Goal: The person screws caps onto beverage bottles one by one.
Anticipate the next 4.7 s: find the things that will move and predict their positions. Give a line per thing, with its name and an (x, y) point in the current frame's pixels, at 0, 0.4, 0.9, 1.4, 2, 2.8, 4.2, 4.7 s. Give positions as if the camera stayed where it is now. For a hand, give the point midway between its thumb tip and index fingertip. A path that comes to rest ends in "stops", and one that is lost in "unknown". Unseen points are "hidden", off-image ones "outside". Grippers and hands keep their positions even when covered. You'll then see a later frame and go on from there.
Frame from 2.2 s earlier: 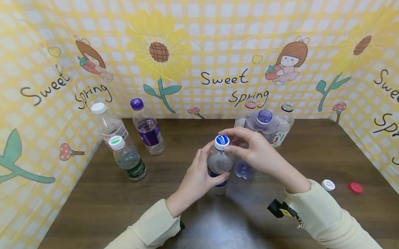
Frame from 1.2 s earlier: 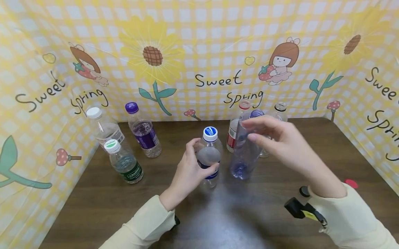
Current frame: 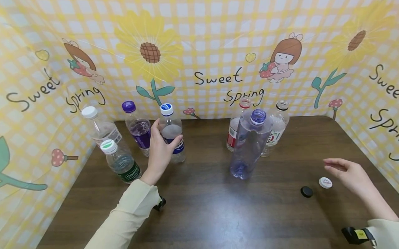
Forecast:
tall translucent purple bottle: (249, 145) (249, 145) (249, 145) (249, 145) (249, 145) (250, 145) (220, 157) (218, 159)
white cap with red print: (325, 183) (324, 182) (324, 183) (323, 183) (326, 170) (308, 155) (286, 153) (264, 142)
left hand: (164, 127) (162, 126) (161, 128) (164, 142) (205, 152) (235, 142) (209, 153) (207, 154)
right hand: (315, 162) (313, 177) (314, 180) (315, 181) (318, 168) (298, 154) (276, 151) (253, 142)

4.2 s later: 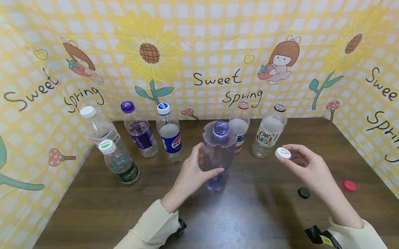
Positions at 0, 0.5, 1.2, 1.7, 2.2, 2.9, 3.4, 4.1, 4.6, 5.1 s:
white cap with red print: (283, 154) (261, 143) (222, 124) (219, 128) stops
left hand: (208, 154) (205, 155) (205, 155) (205, 155) (205, 156) (205, 156) (205, 156) (206, 157) (206, 157) (204, 162)
right hand: (273, 152) (251, 143) (214, 125) (211, 129) (210, 129) (214, 129) (210, 128) stops

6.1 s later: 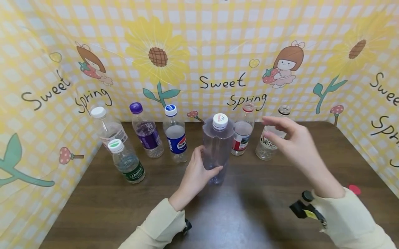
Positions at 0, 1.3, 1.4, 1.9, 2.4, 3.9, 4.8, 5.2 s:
tall translucent purple bottle: (217, 151) (210, 128) (210, 128) (209, 126) stops
white cap with red print: (220, 120) (212, 98) (210, 98) stops
clear bottle with red label: (242, 133) (242, 133) (242, 133) (242, 133) (242, 133) (242, 133) (224, 159) (219, 163)
red bottle cap: (354, 190) (353, 188) (352, 188) (353, 189) (354, 190) (331, 151) (293, 140) (255, 137)
left hand: (206, 155) (202, 134) (201, 133) (199, 131) (209, 136) (236, 124) (220, 147) (215, 154)
right hand: (255, 126) (343, 185) (344, 186) (345, 188) (346, 188) (320, 150) (284, 138) (245, 136)

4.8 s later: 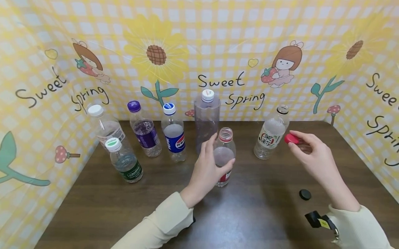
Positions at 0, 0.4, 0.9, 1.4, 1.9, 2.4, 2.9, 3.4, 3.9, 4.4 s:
clear bottle with red label: (224, 158) (218, 162) stops
red bottle cap: (292, 139) (254, 136) (228, 137) (225, 138) stops
left hand: (218, 146) (214, 153) (216, 155) stops
right hand: (282, 138) (244, 135) (219, 138) (217, 138) (215, 140) stops

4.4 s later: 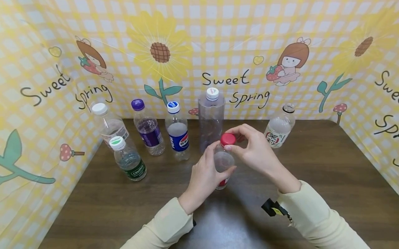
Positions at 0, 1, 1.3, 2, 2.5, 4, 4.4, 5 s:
clear bottle with red label: (224, 163) (226, 162) (227, 162) (227, 162) (228, 162) (247, 138) (242, 130) (241, 131)
red bottle cap: (228, 140) (230, 139) (230, 139) (231, 139) (231, 138) (252, 113) (246, 107) (247, 107)
left hand: (220, 155) (222, 154) (222, 154) (222, 154) (221, 154) (238, 131) (234, 125) (239, 129)
right hand: (219, 141) (222, 138) (221, 139) (223, 140) (222, 139) (298, 186) (299, 190) (300, 191)

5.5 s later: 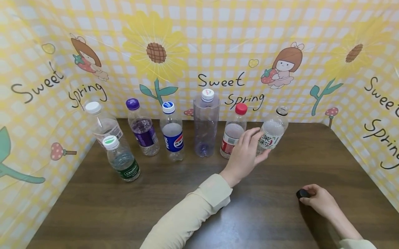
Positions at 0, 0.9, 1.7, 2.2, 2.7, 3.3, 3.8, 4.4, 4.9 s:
clear bottle with white label and black neck ring: (271, 133) (273, 132) (274, 135) (267, 147) (251, 158) (226, 158) (216, 158) stops
black bottle cap: (303, 194) (306, 192) (306, 187) (303, 177) (291, 163) (261, 135) (232, 126) (221, 130) (221, 133)
left hand: (259, 141) (268, 121) (269, 124) (264, 136) (248, 144) (221, 146) (211, 146) (211, 148) (212, 150)
right hand: (293, 192) (296, 190) (296, 186) (293, 174) (281, 160) (252, 133) (225, 125) (213, 130) (212, 134)

